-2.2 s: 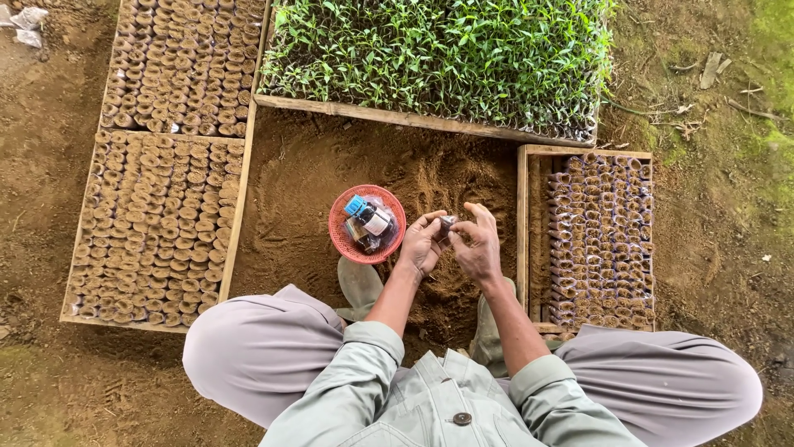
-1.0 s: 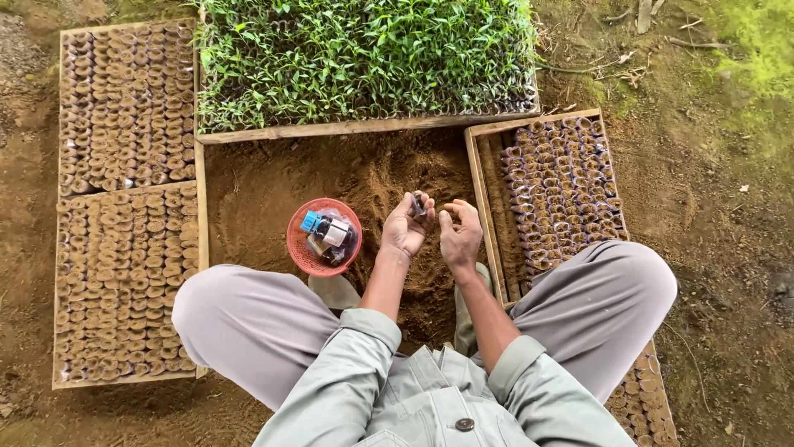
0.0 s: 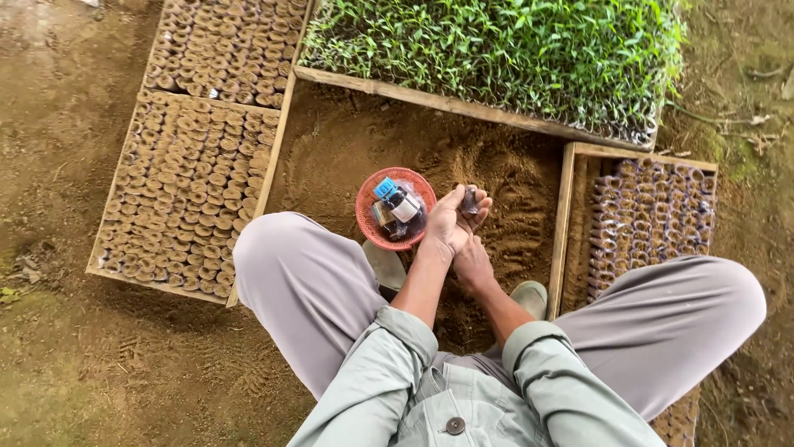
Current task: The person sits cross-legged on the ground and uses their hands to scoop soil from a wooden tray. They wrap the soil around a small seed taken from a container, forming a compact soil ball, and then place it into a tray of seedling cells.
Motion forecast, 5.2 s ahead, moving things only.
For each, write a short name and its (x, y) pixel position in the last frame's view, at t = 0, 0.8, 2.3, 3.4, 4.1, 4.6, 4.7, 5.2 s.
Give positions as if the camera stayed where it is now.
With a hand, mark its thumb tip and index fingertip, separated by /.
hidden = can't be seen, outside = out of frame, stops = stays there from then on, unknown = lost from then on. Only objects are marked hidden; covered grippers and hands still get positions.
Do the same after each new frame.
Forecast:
small plastic seedling bag with soil: (469, 201) (466, 209) (478, 215) (487, 209) (477, 209) (466, 213) stops
left hand: (458, 186)/(471, 186) (450, 195)/(464, 195) (468, 199)/(479, 201) (482, 209)/(490, 209) (467, 193)/(481, 189) (449, 195)/(468, 197) (445, 197)/(463, 198) (453, 200)/(471, 203)
right hand: (460, 257)/(458, 244) (512, 205)/(505, 201) (479, 227)/(483, 224) (507, 228)/(504, 205) (491, 211)/(491, 208) (486, 199)/(487, 194) (475, 206)/(478, 190) (468, 201)/(480, 187)

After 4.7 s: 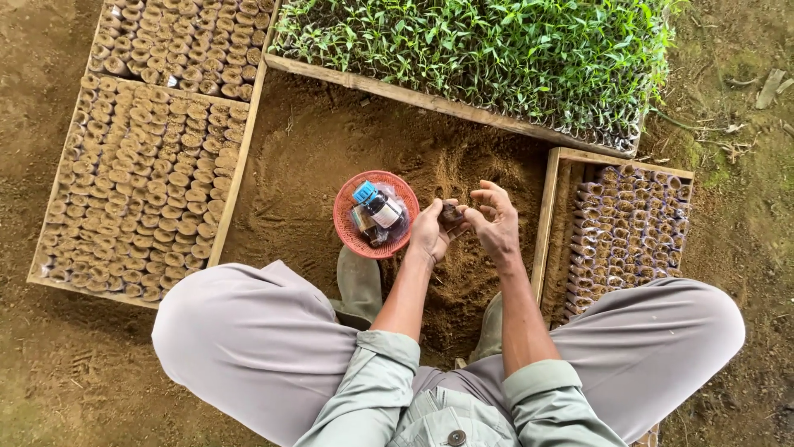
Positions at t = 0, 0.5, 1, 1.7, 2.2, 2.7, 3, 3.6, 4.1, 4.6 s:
small plastic seedling bag with soil: (450, 215) (457, 220) (456, 213) (450, 207) (466, 209) (469, 210) (471, 214) (471, 215) (475, 210) (472, 205)
left hand: (434, 198)/(453, 199) (443, 201)/(461, 204) (443, 197)/(460, 199) (435, 191)/(453, 190) (452, 193)/(467, 193) (457, 195)/(470, 194) stops
right hand: (468, 210)/(472, 194) (460, 204)/(473, 190) (483, 195)/(488, 188) (449, 238)/(450, 235) (499, 205)/(497, 202) (489, 212)/(481, 203) (489, 211)/(475, 201) (483, 207)/(480, 205) (492, 205)/(491, 204) (470, 224)/(473, 210)

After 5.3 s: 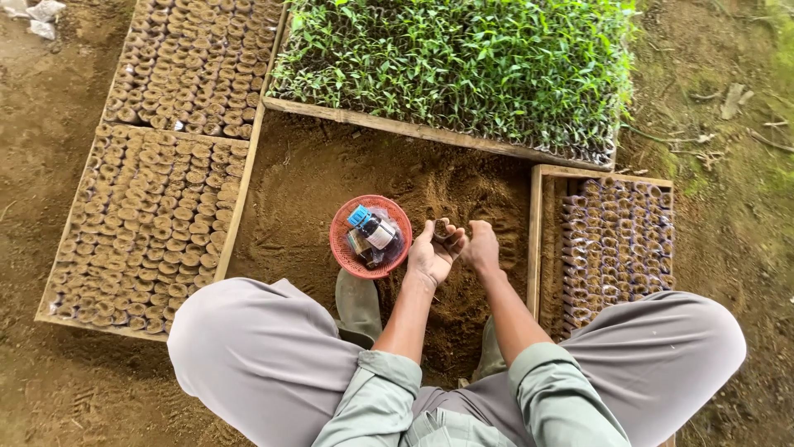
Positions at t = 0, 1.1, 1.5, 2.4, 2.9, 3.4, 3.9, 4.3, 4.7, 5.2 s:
small plastic seedling bag with soil: (442, 231) (451, 223) (455, 227) (456, 229) (455, 227) (463, 231) (474, 240) (479, 244) (487, 241) (495, 257)
left hand: (425, 220)/(443, 218) (434, 212)/(452, 211) (439, 214)/(454, 214) (444, 211)/(464, 213) (437, 212)/(457, 214) (448, 218)/(463, 217) (466, 220)/(479, 212) (475, 226)/(486, 217) (473, 221)/(491, 221) (490, 232)/(506, 239)
right hand: (464, 227)/(469, 220) (470, 241)/(472, 235) (478, 221)/(474, 214) (454, 225)/(462, 211) (457, 234)/(459, 226) (463, 235)/(463, 237) (483, 227)/(490, 217) (483, 223)/(490, 216) (502, 229)/(507, 224) (505, 254)/(502, 243)

